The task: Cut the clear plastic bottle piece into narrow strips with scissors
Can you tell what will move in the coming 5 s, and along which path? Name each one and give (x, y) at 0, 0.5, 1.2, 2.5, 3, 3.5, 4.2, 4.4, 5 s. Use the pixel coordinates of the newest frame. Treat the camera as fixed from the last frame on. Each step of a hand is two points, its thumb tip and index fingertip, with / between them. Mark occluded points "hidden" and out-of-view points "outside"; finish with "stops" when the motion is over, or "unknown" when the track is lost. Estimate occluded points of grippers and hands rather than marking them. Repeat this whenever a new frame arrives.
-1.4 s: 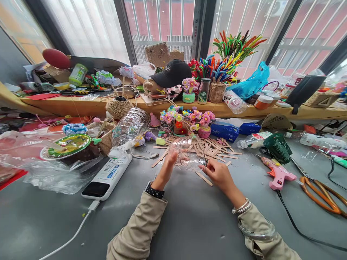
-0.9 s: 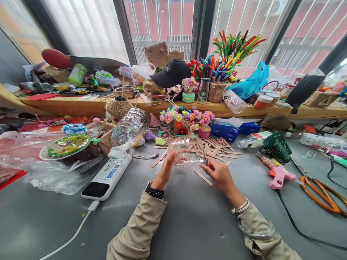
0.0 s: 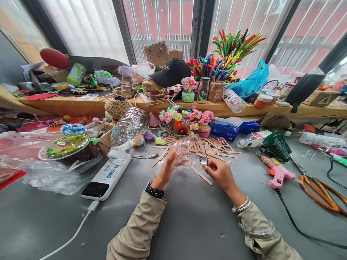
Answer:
clear plastic bottle piece: (187, 154) (186, 155) (187, 157) (189, 161) (189, 161) (189, 162) (191, 163) (191, 164) (192, 165)
left hand: (175, 149)/(186, 145) (175, 150)/(186, 146) (177, 150)/(183, 144) (180, 151)/(189, 148) (180, 151)/(189, 149) (180, 151)/(190, 150) (180, 150)/(190, 152) (181, 151)/(191, 153) (183, 151)/(194, 152)
right hand: (201, 162)/(211, 172) (203, 162)/(212, 172) (204, 162)/(213, 171) (207, 163)/(214, 171) (206, 163)/(215, 171) (206, 163)/(215, 171) (207, 165)/(218, 172) (207, 167)/(217, 173) (209, 162)/(218, 171)

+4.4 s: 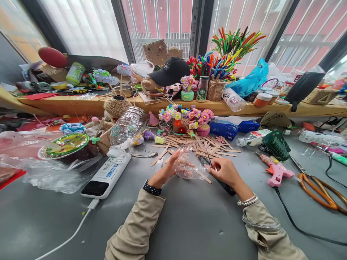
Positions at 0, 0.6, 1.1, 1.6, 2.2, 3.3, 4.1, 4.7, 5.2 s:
clear plastic bottle piece: (190, 162) (191, 164) (189, 165) (192, 162) (189, 149) (189, 151) (180, 147) (187, 155) (186, 151)
small metal scissors: (210, 162) (210, 160) (219, 152) (217, 154) (212, 159) (207, 161) (215, 155) (218, 155) (208, 160)
left hand: (180, 150)/(190, 152) (181, 150)/(193, 151) (173, 152)/(189, 143) (183, 168)/(188, 142) (192, 163)/(175, 135) (195, 165)/(176, 136) (160, 144)/(182, 139) (177, 159)/(184, 138) (181, 161)/(175, 135)
right hand: (206, 166)/(216, 172) (208, 161)/(217, 170) (214, 152)/(213, 161) (209, 155)/(218, 166) (208, 162)/(205, 166) (199, 166)/(213, 173) (209, 156)/(210, 168) (215, 153)/(212, 166) (201, 164)/(206, 175)

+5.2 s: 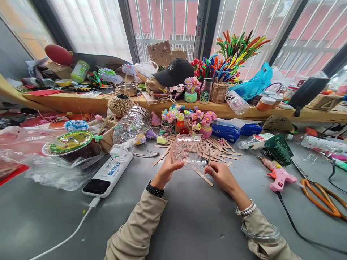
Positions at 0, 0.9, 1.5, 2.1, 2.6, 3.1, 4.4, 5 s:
left hand: (184, 162)/(178, 135) (185, 164)/(176, 134) (183, 156)/(178, 138) stops

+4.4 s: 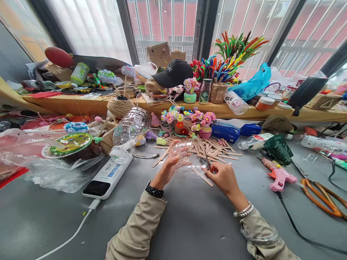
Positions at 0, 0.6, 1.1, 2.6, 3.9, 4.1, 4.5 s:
small metal scissors: (208, 165) (208, 164) (209, 164) (210, 164) (210, 164) (210, 164) (217, 160)
left hand: (180, 157)/(180, 140) (181, 158)/(179, 139) (181, 157)/(180, 141) (180, 154)/(182, 140) (181, 154)/(185, 143) (182, 155)/(186, 143) (173, 147)/(184, 141)
right hand: (205, 168)/(214, 176) (206, 167)/(213, 176) (206, 168)/(214, 175) (207, 166)/(216, 175) (207, 165)/(215, 175) (205, 164)/(216, 175) (209, 159)/(217, 172)

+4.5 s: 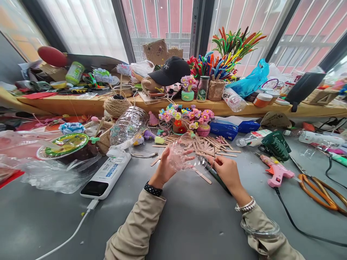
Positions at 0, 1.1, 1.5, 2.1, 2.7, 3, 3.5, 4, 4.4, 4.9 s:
clear plastic bottle piece: (184, 155) (190, 153) (193, 158) (189, 151) (189, 152) (190, 153) (191, 153) (190, 152) stops
small metal scissors: (215, 157) (217, 157) (220, 160) (207, 163) (206, 162) (207, 163) (208, 163) (207, 163) (205, 163) (204, 164)
left hand: (170, 146)/(182, 139) (192, 167)/(182, 138) (187, 164)/(187, 143) (188, 162)/(175, 134) (187, 161)/(175, 135) (189, 162)/(178, 136) (191, 164)/(177, 136) (186, 160)/(177, 136) (181, 153)/(175, 138) (181, 154)/(175, 138)
right hand: (207, 156)/(215, 169) (210, 156)/(207, 164) (206, 161)/(209, 167) (209, 165)/(202, 175) (207, 171)/(203, 180) (208, 169)/(204, 179) (202, 166)/(206, 176) (199, 168)/(211, 174) (198, 169)/(211, 175) (199, 171)/(207, 179)

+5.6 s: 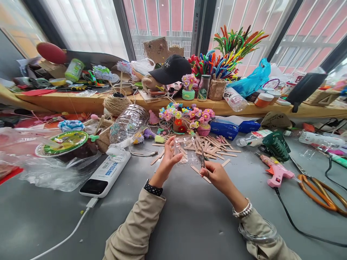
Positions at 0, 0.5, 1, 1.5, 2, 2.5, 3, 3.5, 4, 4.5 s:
right hand: (199, 169)/(205, 177) (199, 168)/(209, 174) (198, 167)/(214, 175) (199, 178)/(212, 179) (199, 176)/(211, 178) (197, 171)/(212, 176) (198, 173)/(212, 177) (197, 170)/(211, 176) (200, 173)/(213, 178) (199, 170)/(214, 175)

